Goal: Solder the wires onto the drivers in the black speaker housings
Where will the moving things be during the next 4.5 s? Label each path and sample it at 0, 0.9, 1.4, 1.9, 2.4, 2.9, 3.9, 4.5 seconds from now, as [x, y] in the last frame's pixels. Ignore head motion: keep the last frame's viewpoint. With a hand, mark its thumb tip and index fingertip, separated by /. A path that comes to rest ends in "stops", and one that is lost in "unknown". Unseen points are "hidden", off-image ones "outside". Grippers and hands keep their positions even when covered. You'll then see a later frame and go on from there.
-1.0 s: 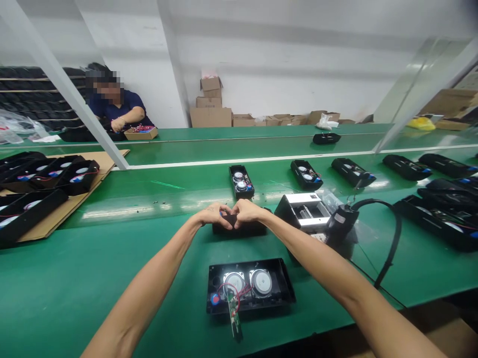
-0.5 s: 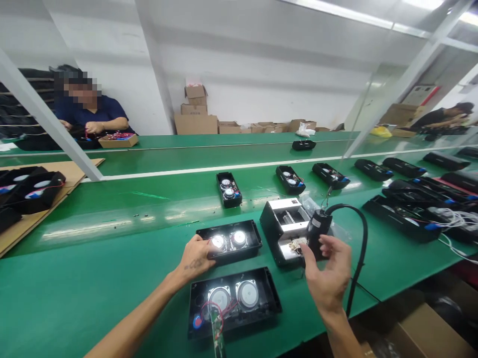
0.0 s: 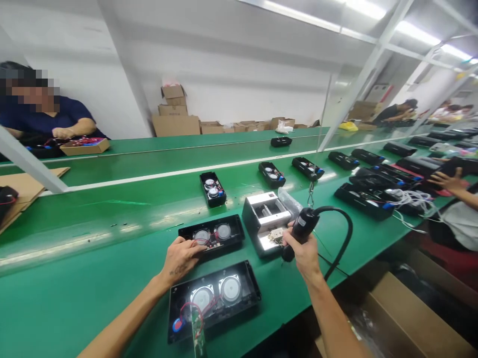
black corded electric screwdriver: [300, 232] [262, 226] [248, 226] [244, 230] [322, 221] [278, 229] [316, 224] [221, 227]
right hand: [284, 232]/[291, 228] [237, 224]/[246, 217] [229, 225]/[237, 218] [220, 231]/[229, 229] [293, 213]/[304, 211] [248, 227]/[258, 216] [290, 224]/[297, 217] [199, 229]/[209, 220]

